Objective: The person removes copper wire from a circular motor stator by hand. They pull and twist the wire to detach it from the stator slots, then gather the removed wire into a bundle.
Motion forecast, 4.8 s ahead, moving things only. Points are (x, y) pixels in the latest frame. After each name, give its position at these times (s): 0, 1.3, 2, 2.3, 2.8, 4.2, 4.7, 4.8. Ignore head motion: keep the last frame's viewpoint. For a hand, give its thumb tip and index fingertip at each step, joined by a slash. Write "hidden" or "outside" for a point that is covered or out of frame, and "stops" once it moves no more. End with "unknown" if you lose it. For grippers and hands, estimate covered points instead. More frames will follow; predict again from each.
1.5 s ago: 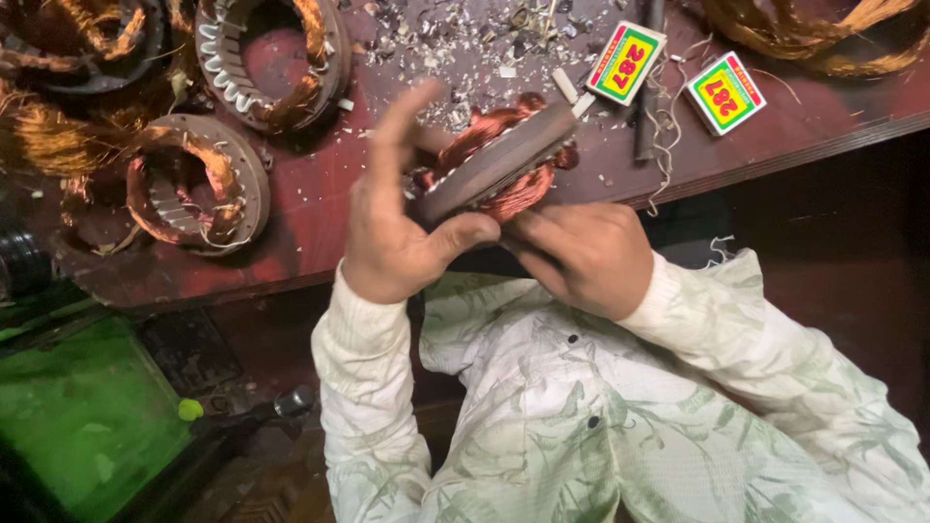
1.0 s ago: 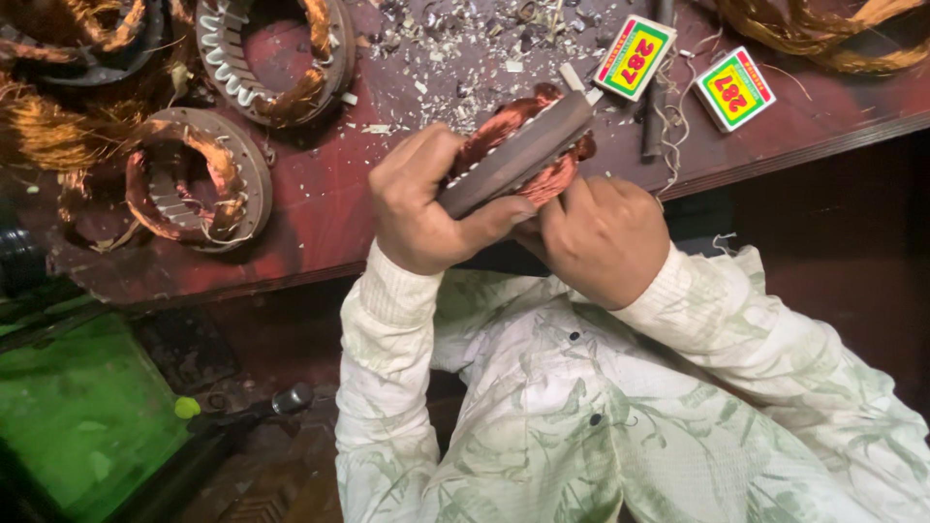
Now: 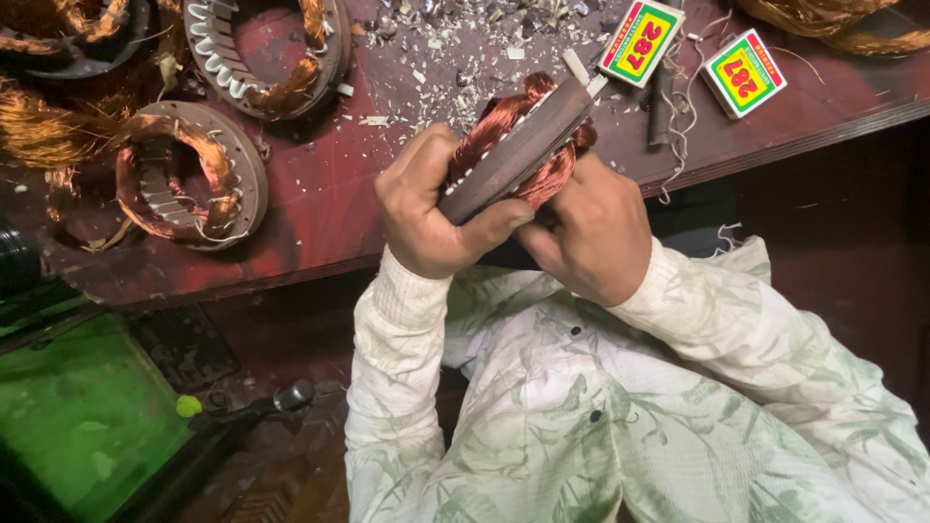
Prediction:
round motor stator with reddish copper windings: (517, 150) (494, 154) (499, 182) (490, 184) (482, 188) (573, 115) (555, 133) (540, 152)
left hand: (538, 211)/(475, 158) (443, 179)/(455, 157) (480, 198)/(470, 168) (462, 195)/(468, 166) (444, 195)/(461, 165) (519, 182)/(523, 154) (522, 191)/(506, 179) (515, 203)/(502, 186)
right hand: (522, 224)/(518, 182) (541, 222)/(538, 176) (533, 210)/(538, 191) (519, 212)/(525, 190) (539, 235)/(544, 200) (615, 197)/(628, 110) (586, 226)/(610, 125) (566, 248)/(593, 148)

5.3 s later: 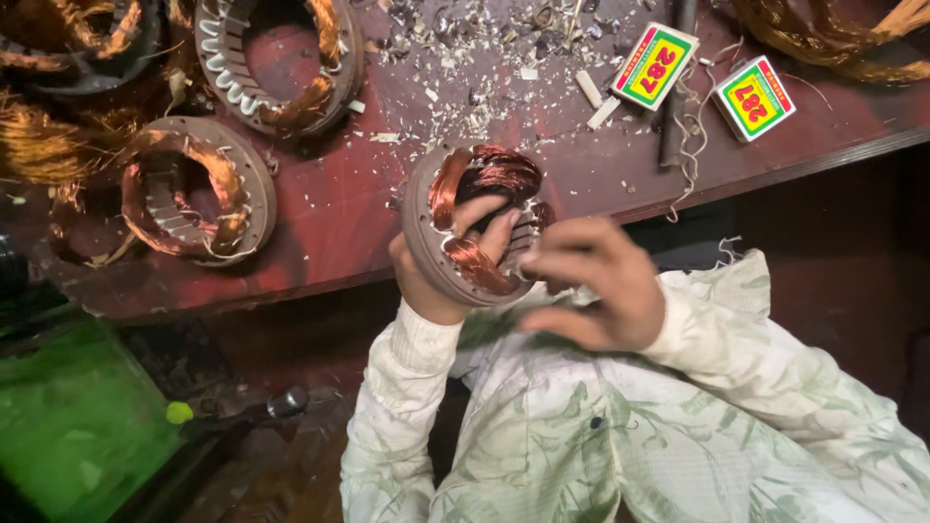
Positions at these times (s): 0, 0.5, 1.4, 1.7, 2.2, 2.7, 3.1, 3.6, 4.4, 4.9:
round motor stator with reddish copper windings: (474, 225) (475, 222) (473, 227) (497, 210) (495, 207) (491, 211) (494, 209) (522, 187) (596, 150) (598, 154)
loose reddish copper wire coil: (503, 174) (503, 175) (499, 175) (530, 165) (527, 166) (527, 170) (526, 174) (532, 170) (542, 163) (540, 166)
left hand: (514, 215)/(492, 198) (518, 215)/(498, 205) (504, 204)/(465, 167) (526, 241)/(511, 198) (524, 243)/(460, 160) (516, 211)/(511, 183) (516, 210)/(497, 155) (502, 230)/(486, 212) (531, 209)/(520, 202) (537, 207)/(532, 194)
right hand: (536, 310)/(538, 252) (545, 278)/(561, 225) (516, 306)/(553, 245) (528, 295)/(570, 235) (527, 293)/(567, 233) (523, 295)/(563, 238) (516, 292)/(559, 236) (567, 268)/(600, 199) (634, 222)/(676, 168) (631, 232)/(676, 174)

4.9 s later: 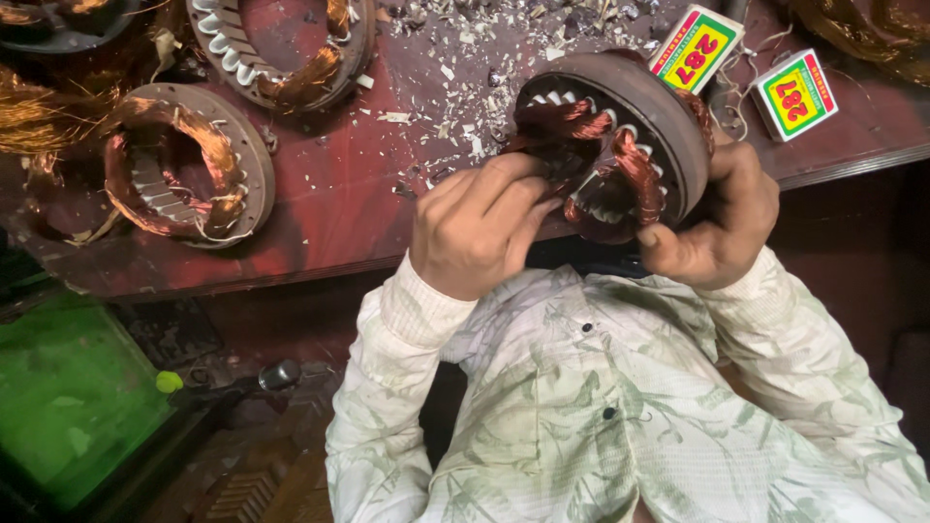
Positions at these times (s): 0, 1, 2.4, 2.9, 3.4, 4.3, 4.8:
round motor stator with reddish copper windings: (613, 145) (605, 155) (504, 227) (508, 226) (520, 215) (563, 172) (581, 149)
loose reddish copper wire coil: (549, 157) (546, 158) (541, 181) (543, 180) (562, 169) (525, 188) (503, 199)
left hand: (544, 201)/(539, 187) (543, 205)/(532, 193) (522, 224)/(478, 156) (512, 234)/(484, 169) (537, 234)/(495, 161) (523, 223)/(531, 203) (541, 275)/(478, 213)
right hand: (642, 232)/(695, 170) (627, 239)/(684, 169) (531, 298)/(573, 264) (531, 289)/(575, 261) (538, 307)/(589, 254) (598, 261)/(634, 177) (613, 235)/(655, 157)

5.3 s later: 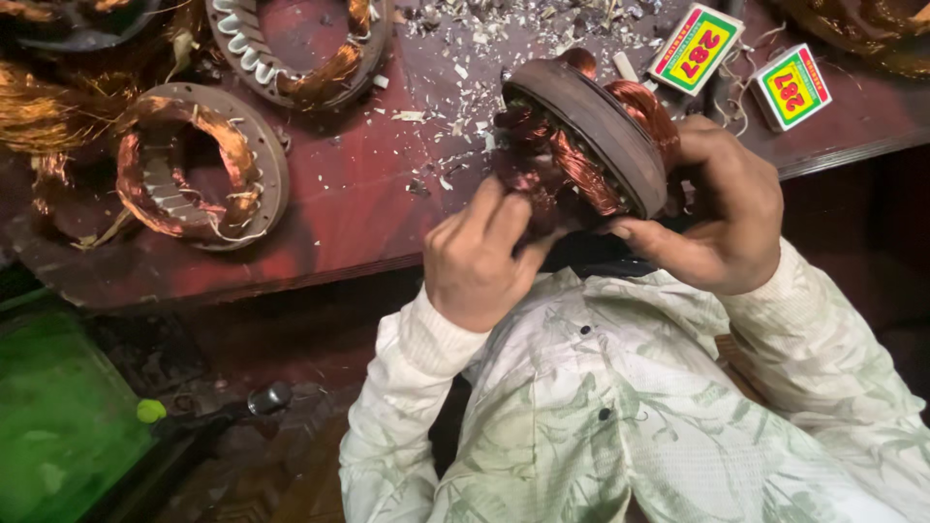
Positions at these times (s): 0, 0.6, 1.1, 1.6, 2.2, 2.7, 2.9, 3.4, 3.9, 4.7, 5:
round motor stator with reddish copper windings: (587, 141) (593, 133) (591, 140) (575, 128) (585, 133) (581, 140) (574, 137) (545, 158) (545, 126) (575, 133) (551, 137)
loose reddish copper wire coil: (529, 182) (517, 172) (469, 183) (486, 229) (464, 174) (462, 170) (446, 164) (487, 138) (497, 55) (482, 74) (462, 68)
left hand: (546, 232)/(524, 207) (544, 191)/(520, 163) (473, 236)/(481, 198) (445, 288)/(459, 264) (530, 203)/(514, 150) (493, 225)/(494, 172) (473, 196)/(468, 158) (514, 254)/(452, 128) (573, 141)/(468, 16) (599, 189)/(542, 153) (563, 165)/(528, 142)
right hand: (614, 226)/(661, 153) (618, 224)/(669, 152) (617, 231)/(667, 152) (617, 207)/(652, 128) (593, 238)/(645, 154) (588, 239)/(649, 161) (580, 240)/(641, 162) (517, 271)/(587, 200) (620, 130)/(661, 78) (571, 197)/(582, 173) (563, 206)/(576, 172)

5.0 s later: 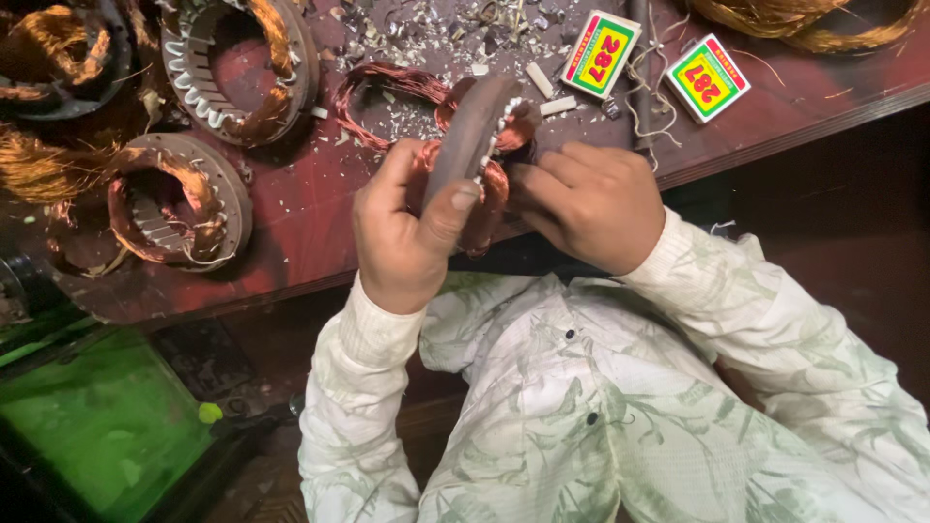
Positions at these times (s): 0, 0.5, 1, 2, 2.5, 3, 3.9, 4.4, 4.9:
round motor stator with reddish copper windings: (471, 157) (480, 155) (479, 164) (485, 166) (473, 193) (467, 187) (479, 204) (457, 184) (455, 192)
loose reddish copper wire coil: (392, 105) (399, 119) (415, 132) (409, 140) (403, 164) (394, 165) (404, 162) (385, 157) (390, 156)
left hand: (476, 183)/(461, 162) (495, 186)/(454, 163) (490, 193)/(458, 169) (499, 214)/(470, 186) (484, 269)/(447, 208) (378, 255)/(429, 202) (425, 232)/(437, 211) (456, 283)/(455, 242) (451, 271)/(454, 239)
right hand: (524, 215)/(527, 182) (536, 218)/(538, 184) (536, 211)/(541, 191) (543, 215)/(542, 189) (522, 212)/(540, 190) (525, 206)/(518, 176) (554, 197)/(538, 171) (513, 208)/(511, 178) (501, 207)/(513, 177)

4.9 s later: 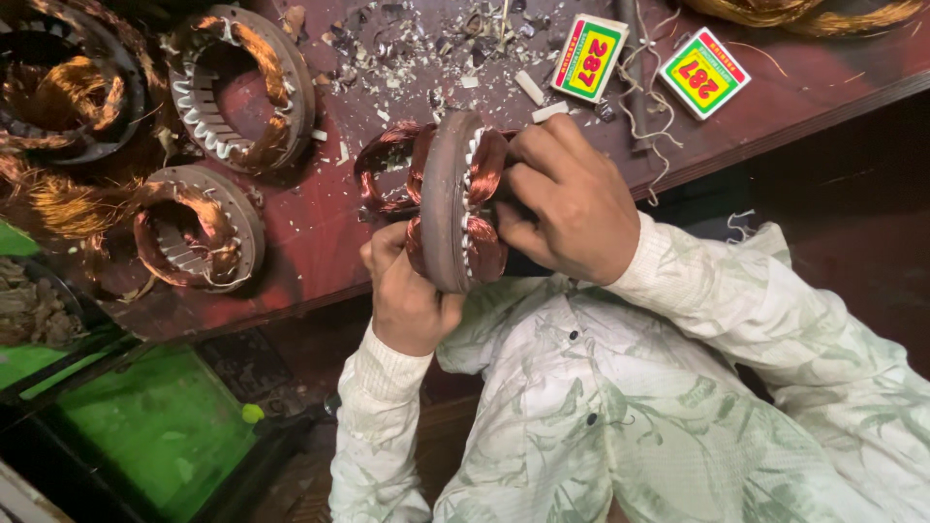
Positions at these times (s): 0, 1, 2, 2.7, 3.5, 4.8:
round motor stator with reddish copper windings: (456, 200) (453, 189) (449, 183) (450, 181) (438, 178) (450, 171)
loose reddish copper wire coil: (389, 170) (376, 174) (385, 174) (387, 175) (497, 172) (517, 158)
left hand: (460, 278)/(459, 246) (461, 275)/(452, 249) (473, 265)/(458, 236) (467, 266)/(462, 243) (483, 265)/(459, 240) (445, 132)/(462, 65)
right hand: (502, 213)/(512, 184) (515, 211)/(516, 175) (514, 193)/(519, 169) (531, 203)/(527, 173) (550, 176)/(541, 154) (524, 135)/(519, 107)

